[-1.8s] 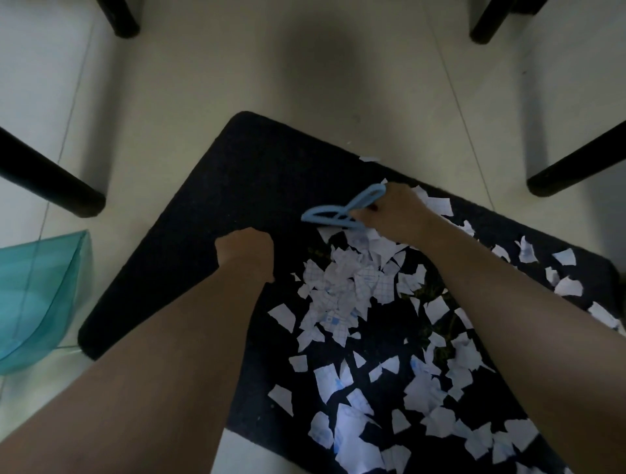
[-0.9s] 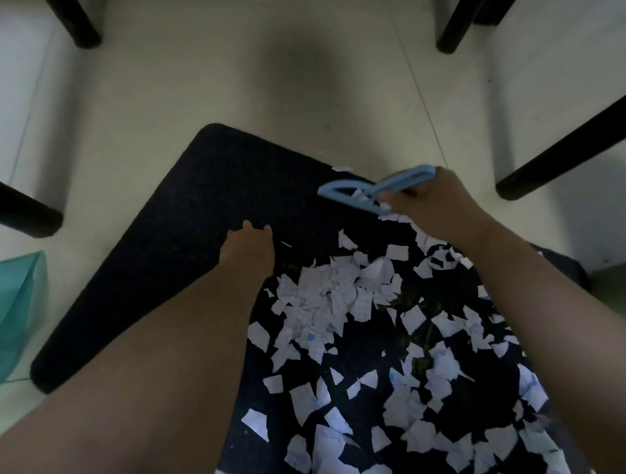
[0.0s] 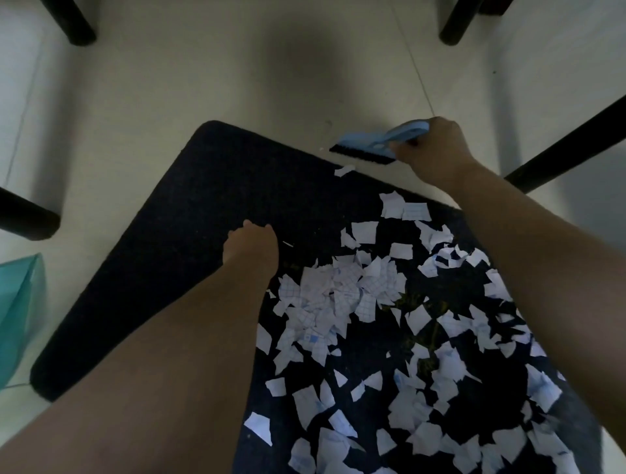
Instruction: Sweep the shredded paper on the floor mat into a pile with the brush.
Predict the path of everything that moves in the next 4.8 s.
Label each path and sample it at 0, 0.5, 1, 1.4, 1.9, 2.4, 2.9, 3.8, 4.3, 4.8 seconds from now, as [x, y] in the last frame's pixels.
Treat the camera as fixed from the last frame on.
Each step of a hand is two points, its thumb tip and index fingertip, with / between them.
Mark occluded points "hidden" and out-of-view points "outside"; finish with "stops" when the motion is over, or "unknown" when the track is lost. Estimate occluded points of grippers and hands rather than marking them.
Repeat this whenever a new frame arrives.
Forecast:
small blue hand brush: [377, 143] [380, 143] [356, 225] [340, 221] [306, 211] [291, 193] [272, 244] [220, 218] [250, 205] [284, 249]
shredded white paper scraps: [367, 318] [365, 317] [363, 320] [361, 320] [358, 333] [357, 334] [341, 337] [327, 345] [334, 347] [339, 359]
left hand: [264, 267]/[263, 223] [262, 266]/[265, 221] [263, 269]/[265, 223] [262, 269]/[264, 223] [268, 278]/[246, 228] [248, 288]/[232, 244] [234, 304]/[217, 258] [230, 323]/[212, 279] [224, 319]/[214, 293] [221, 332]/[217, 291]
right hand: [396, 141]/[399, 151] [399, 139]/[402, 154] [365, 219]/[375, 220] [352, 214]/[355, 210] [321, 207]/[315, 201] [303, 192]/[301, 185] [282, 237]/[304, 241] [229, 218]/[241, 223] [257, 200]/[274, 216] [296, 239]/[305, 262]

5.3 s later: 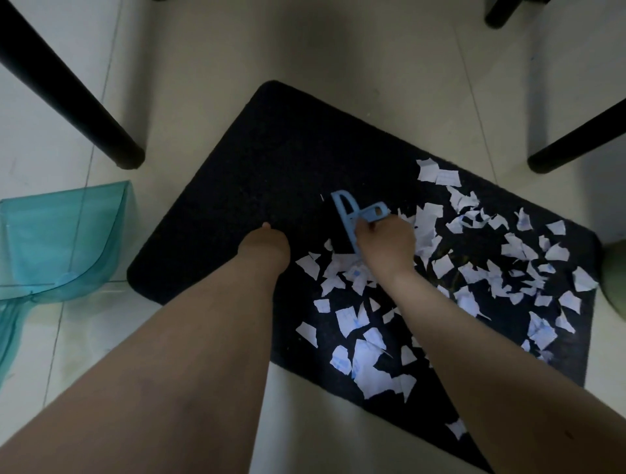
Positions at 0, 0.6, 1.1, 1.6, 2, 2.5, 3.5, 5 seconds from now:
small blue hand brush: [353, 217] [329, 246] [322, 255] [330, 257] [364, 250] [327, 317] [336, 306] [380, 203]
shredded white paper scraps: [423, 259] [419, 267] [412, 269] [412, 268] [422, 262] [418, 269] [420, 278] [439, 266]
left hand: [276, 260]/[270, 231] [282, 280]/[271, 231] [284, 300]/[266, 239] [280, 302]/[268, 240] [279, 299]/[267, 240] [277, 318]/[269, 257] [284, 335]/[279, 273] [280, 265]/[266, 253]
right hand: [363, 214]/[365, 244] [334, 247]/[329, 269] [324, 265]/[321, 262] [331, 268]/[324, 278] [367, 263]/[357, 271] [331, 322]/[328, 338] [342, 313]/[338, 329] [388, 202]/[372, 225]

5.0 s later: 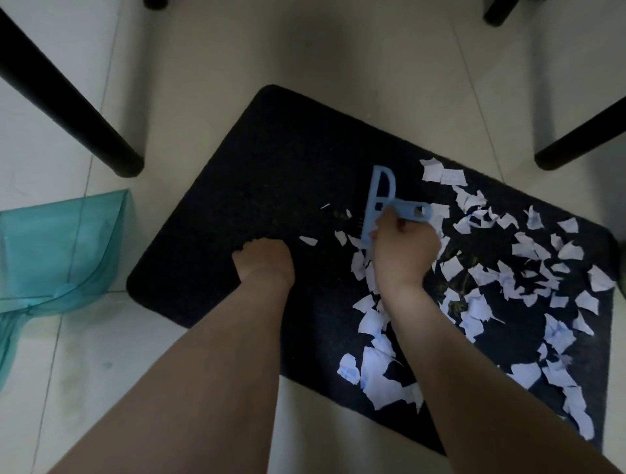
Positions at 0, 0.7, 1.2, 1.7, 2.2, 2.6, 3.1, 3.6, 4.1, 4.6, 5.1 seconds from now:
small blue hand brush: [385, 205] [363, 204] [380, 206] [373, 211] [365, 202] [378, 212] [370, 217] [368, 217] [367, 211] [367, 211] [404, 187]
shredded white paper scraps: [450, 269] [439, 258] [451, 266] [445, 261] [444, 255] [392, 274] [389, 275] [444, 258] [437, 255] [437, 253] [398, 260]
left hand: [284, 271]/[269, 260] [290, 267]/[274, 229] [288, 268]/[275, 229] [287, 268]/[274, 227] [289, 268]/[274, 227] [287, 269]/[273, 227] [287, 269]/[273, 227] [287, 267]/[274, 229] [288, 270]/[276, 230] [289, 270]/[276, 230] [294, 270]/[277, 246]
right hand: [393, 204]/[377, 228] [375, 202]/[368, 227] [395, 201]/[389, 209] [383, 201]/[382, 206] [376, 192]/[376, 196] [394, 192]/[395, 196] [386, 195]/[387, 198] [384, 196]/[387, 198] [375, 210]/[374, 212] [378, 207]/[379, 210] [415, 186]/[415, 187]

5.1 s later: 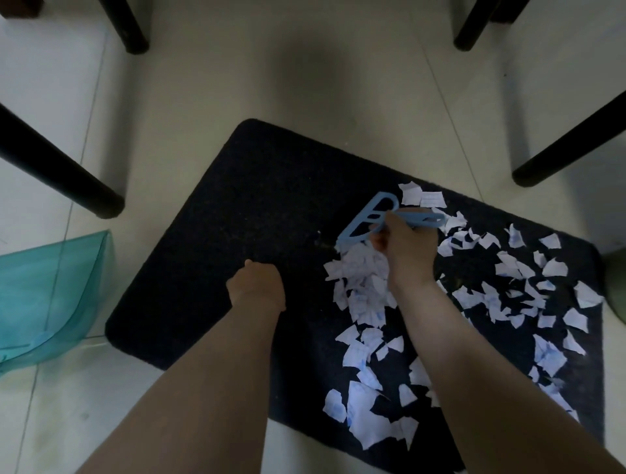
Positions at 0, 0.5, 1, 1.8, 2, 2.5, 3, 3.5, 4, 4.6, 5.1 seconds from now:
small blue hand brush: [378, 218] [450, 170] [424, 196] [443, 189] [428, 196] [429, 201] [435, 228] [498, 208] [514, 203] [468, 215] [517, 230]
shredded white paper scraps: [377, 291] [398, 286] [395, 289] [397, 289] [396, 289] [394, 289] [402, 288] [416, 294] [425, 296] [419, 297] [430, 295]
left hand: [276, 303]/[259, 278] [308, 278]/[288, 233] [306, 267]/[290, 236] [305, 273]/[289, 235] [305, 275]/[289, 236] [305, 271]/[288, 235] [311, 278]/[286, 231] [370, 229]/[370, 241] [375, 237]/[365, 233] [371, 237]/[364, 232] [367, 239]/[358, 237]
right hand: [388, 216]/[388, 218] [467, 172]/[462, 171] [441, 193]/[434, 194] [461, 189]/[457, 192] [444, 194]/[440, 197] [447, 199]/[443, 201] [451, 231]/[442, 222] [514, 214]/[506, 213] [527, 203]/[518, 205] [479, 218]/[470, 210] [525, 235]/[516, 224]

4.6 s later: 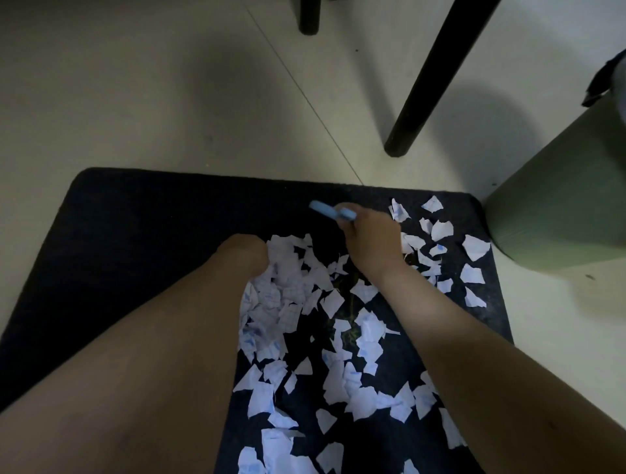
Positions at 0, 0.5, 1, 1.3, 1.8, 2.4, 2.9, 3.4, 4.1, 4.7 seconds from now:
small blue hand brush: [332, 211] [370, 217] [450, 189] [435, 202] [381, 220] [370, 230] [359, 249] [434, 210] [407, 224] [494, 224]
shredded white paper scraps: [308, 313] [307, 313] [320, 309] [322, 311] [320, 310] [337, 313] [337, 312] [341, 313] [356, 317] [367, 320]
left hand: [257, 259]/[254, 253] [254, 261]/[250, 260] [257, 258]/[250, 256] [258, 261]/[250, 260] [265, 265]/[262, 268] [314, 262]/[308, 232] [305, 262]/[301, 238] [303, 264]/[300, 248] [326, 258]/[324, 225] [320, 258]/[318, 242]
right hand: [340, 212]/[334, 205] [377, 221]/[369, 210] [457, 190]/[459, 195] [443, 200]/[442, 209] [391, 218]/[390, 211] [379, 227]/[382, 227] [372, 256]/[360, 239] [444, 213]/[441, 206] [424, 234]/[412, 218] [499, 228]/[492, 217]

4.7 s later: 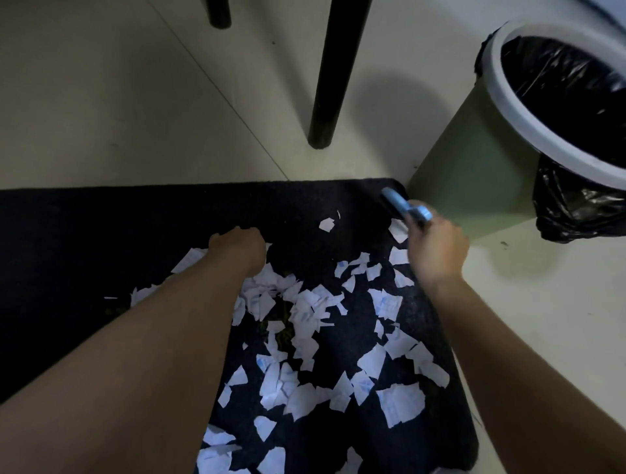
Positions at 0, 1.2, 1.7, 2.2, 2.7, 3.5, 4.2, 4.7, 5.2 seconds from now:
small blue hand brush: [405, 206] [413, 204] [403, 206] [332, 235] [323, 227] [292, 263] [415, 285] [372, 276] [330, 307]
shredded white paper scraps: [298, 318] [296, 321] [295, 320] [293, 320] [289, 321] [275, 321] [248, 316] [235, 319] [229, 324]
left hand: [248, 262]/[246, 244] [248, 265]/[247, 246] [248, 263]/[246, 247] [249, 266]/[247, 245] [248, 264]/[248, 247] [247, 269]/[246, 243] [250, 371]/[256, 347] [254, 370]/[256, 338] [251, 369]/[255, 354]
right hand: [409, 210]/[404, 200] [418, 210]/[415, 198] [407, 210]/[407, 225] [342, 236]/[342, 230] [330, 228]/[332, 222] [302, 267]/[298, 255] [424, 292]/[421, 290] [380, 282]/[378, 290] [339, 308]/[339, 336]

